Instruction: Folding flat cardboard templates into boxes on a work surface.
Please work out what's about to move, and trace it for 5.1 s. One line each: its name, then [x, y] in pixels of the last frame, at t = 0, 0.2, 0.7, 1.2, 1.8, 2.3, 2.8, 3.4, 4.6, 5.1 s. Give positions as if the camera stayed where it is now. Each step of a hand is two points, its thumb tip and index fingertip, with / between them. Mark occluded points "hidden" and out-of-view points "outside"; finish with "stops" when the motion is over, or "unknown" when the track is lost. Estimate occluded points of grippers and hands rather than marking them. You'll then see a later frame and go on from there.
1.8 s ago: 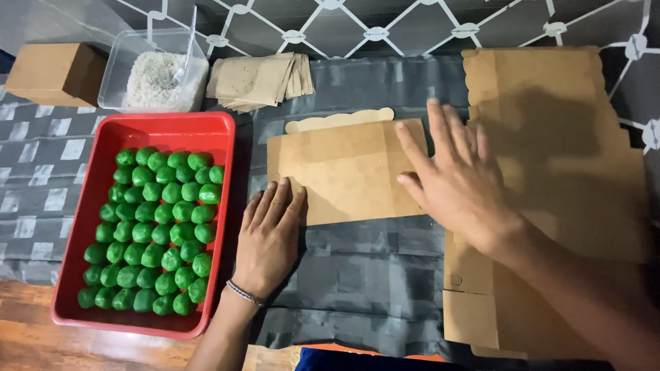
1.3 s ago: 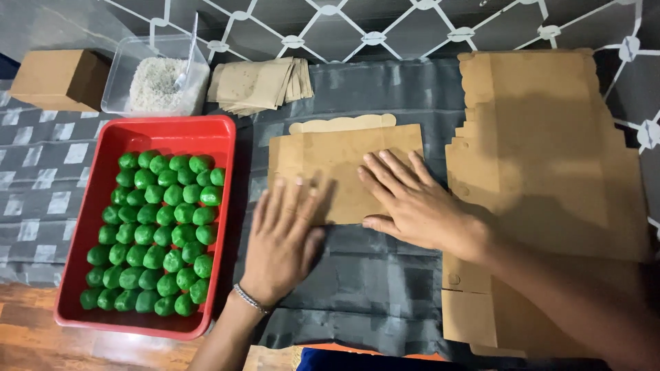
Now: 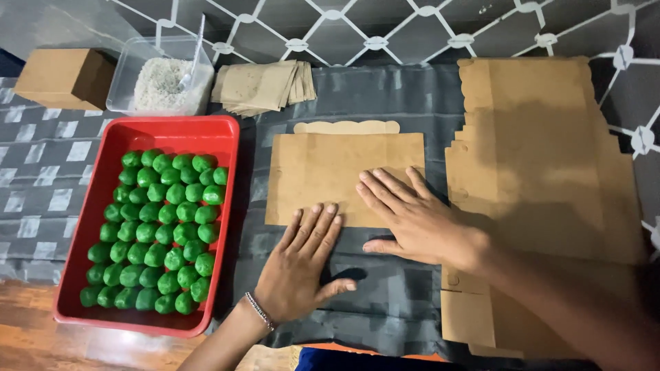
brown cardboard box template: [345, 177] [347, 177] [345, 177] [343, 176] [343, 177] [344, 177] [345, 177] [341, 178] [333, 174] [333, 174]
left hand: [358, 287]/[342, 216] [333, 274]/[295, 207] [345, 275]/[318, 207] [342, 276]/[315, 207] [343, 275]/[316, 206] [380, 275]/[363, 204] [373, 271]/[355, 198] [356, 268]/[343, 204] [345, 258]/[323, 196] [354, 259]/[324, 188]
right hand: [364, 250]/[357, 185] [364, 249]/[358, 185] [361, 248]/[356, 184] [353, 265]/[356, 197] [353, 261]/[363, 190] [359, 265]/[373, 191] [358, 267]/[375, 192] [360, 259]/[372, 191] [330, 273]/[319, 203] [347, 250]/[346, 182]

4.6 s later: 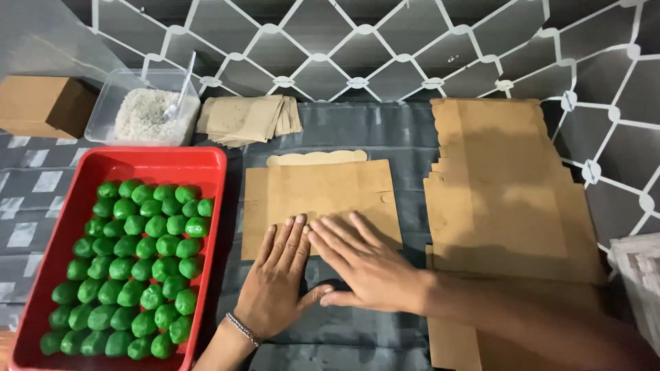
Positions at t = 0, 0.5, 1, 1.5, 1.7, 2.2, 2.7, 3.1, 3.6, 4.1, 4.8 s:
left hand: [335, 287]/[312, 226] [344, 289]/[313, 218] [330, 276]/[289, 215] [333, 283]/[306, 222] [335, 285]/[306, 224] [335, 285]/[305, 222] [334, 285]/[305, 223] [305, 242]/[262, 205] [313, 267]/[285, 216] [297, 253]/[272, 215] [306, 261]/[283, 211]
right hand: [319, 303]/[308, 233] [336, 280]/[335, 212] [343, 269]/[349, 201] [346, 285]/[355, 218] [362, 251]/[371, 199] [350, 257]/[370, 208] [336, 299]/[335, 245] [339, 286]/[337, 245] [346, 274]/[346, 246] [368, 241]/[365, 191] [373, 188]/[365, 172]

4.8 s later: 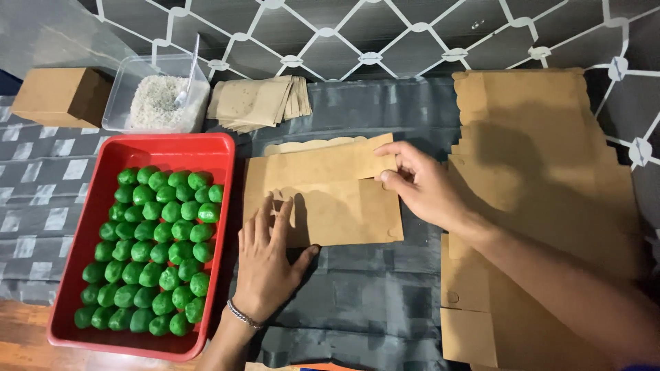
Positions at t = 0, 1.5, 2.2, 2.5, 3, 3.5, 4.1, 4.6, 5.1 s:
brown cardboard box template: [324, 193] [345, 194] stops
left hand: [315, 249]/[290, 199] [286, 231]/[285, 206] [292, 234]/[279, 203] [298, 237]/[296, 205] [335, 260]/[338, 222] [330, 258]/[326, 217] [324, 258]/[320, 218] [352, 317]/[331, 249] [369, 321]/[351, 245]
right hand: [383, 175]/[375, 157] [398, 177]/[392, 140] [364, 243]/[350, 191] [360, 246]/[339, 200] [357, 258]/[336, 214] [386, 302]/[357, 266] [398, 297]/[379, 275] [390, 293]/[365, 267] [383, 293]/[365, 267]

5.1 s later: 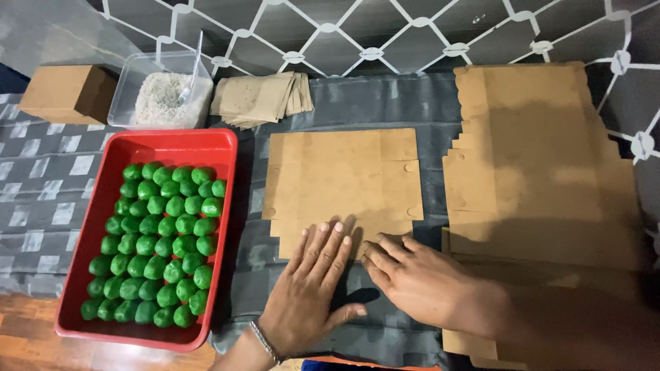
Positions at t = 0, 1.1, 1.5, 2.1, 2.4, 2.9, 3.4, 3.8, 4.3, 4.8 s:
left hand: [369, 312]/[352, 238] [350, 298]/[332, 231] [342, 294]/[326, 229] [339, 292]/[319, 229] [357, 306]/[340, 234] [350, 308]/[327, 238] [335, 307]/[314, 242] stops
right hand: [384, 287]/[366, 260] [387, 310]/[383, 258] [380, 312]/[374, 254] [381, 276]/[387, 235] [364, 301]/[341, 253] [372, 286]/[364, 248] [359, 283]/[339, 252] [372, 283]/[341, 257] [384, 268]/[348, 258] [391, 267]/[357, 260]

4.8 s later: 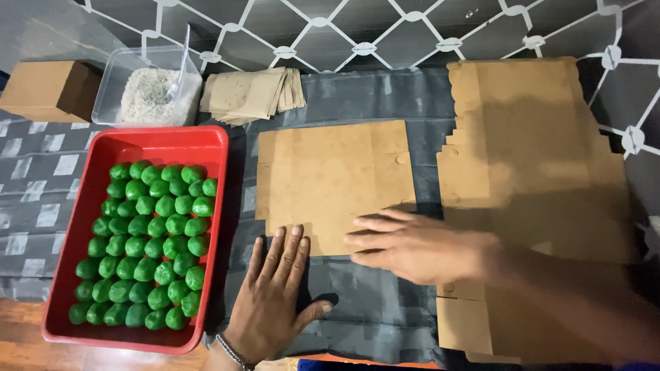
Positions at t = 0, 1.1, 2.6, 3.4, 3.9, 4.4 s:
left hand: [333, 306]/[307, 239] [337, 311]/[319, 235] [322, 304]/[305, 243] [367, 310]/[355, 230] [315, 302]/[300, 244] [281, 255]/[297, 230]
right hand: [387, 265]/[353, 259] [360, 252]/[377, 237] [381, 259]/[402, 235] [372, 262]/[392, 226] [378, 259]/[396, 229] [353, 258]/[351, 236]

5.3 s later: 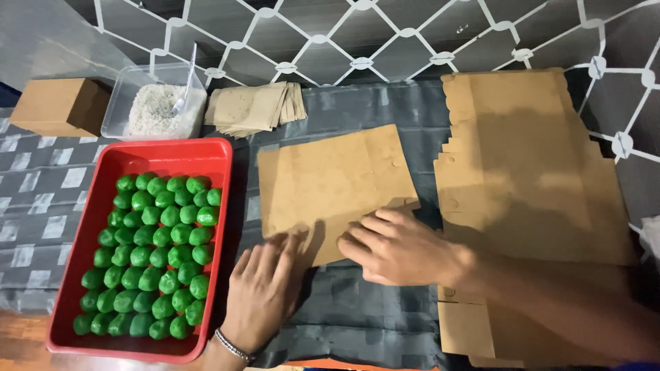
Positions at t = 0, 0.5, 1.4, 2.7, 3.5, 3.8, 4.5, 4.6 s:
brown cardboard box template: [336, 196] [327, 189] [352, 114] [342, 148] stops
left hand: [299, 270]/[297, 231] [266, 272]/[228, 259] [329, 165]/[316, 151] [330, 240]/[332, 232] [309, 234]/[308, 230] [311, 234]/[305, 212] [320, 237]/[320, 204] [358, 279]/[359, 227]
right hand: [359, 257]/[350, 242] [428, 166]/[418, 163] [418, 134]/[466, 56] [411, 237]/[393, 215] [393, 227]/[404, 229] [396, 223]/[404, 216] [392, 232]/[386, 234] [391, 235]/[380, 235]

